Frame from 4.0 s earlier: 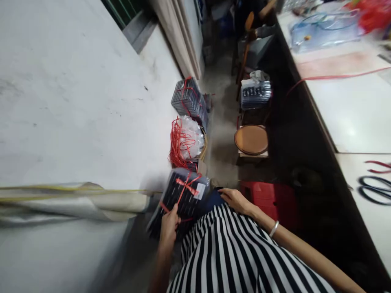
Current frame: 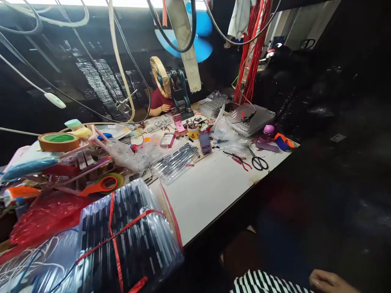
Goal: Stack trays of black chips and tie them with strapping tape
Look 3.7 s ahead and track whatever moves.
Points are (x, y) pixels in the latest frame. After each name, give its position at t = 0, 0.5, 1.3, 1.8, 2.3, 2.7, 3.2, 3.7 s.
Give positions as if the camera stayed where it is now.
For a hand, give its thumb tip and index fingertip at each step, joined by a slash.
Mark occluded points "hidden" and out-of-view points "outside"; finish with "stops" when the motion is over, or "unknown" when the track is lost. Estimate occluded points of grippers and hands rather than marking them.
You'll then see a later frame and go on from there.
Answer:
red strapping tape: (114, 235) (114, 235) (106, 267) (109, 259) outside outside outside (179, 282)

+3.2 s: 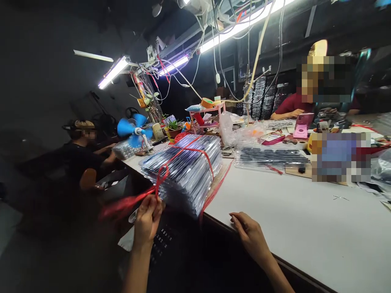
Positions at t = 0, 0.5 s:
red strapping tape: (159, 183) (182, 214)
left hand: (159, 203)/(160, 206) (169, 217)/(173, 215)

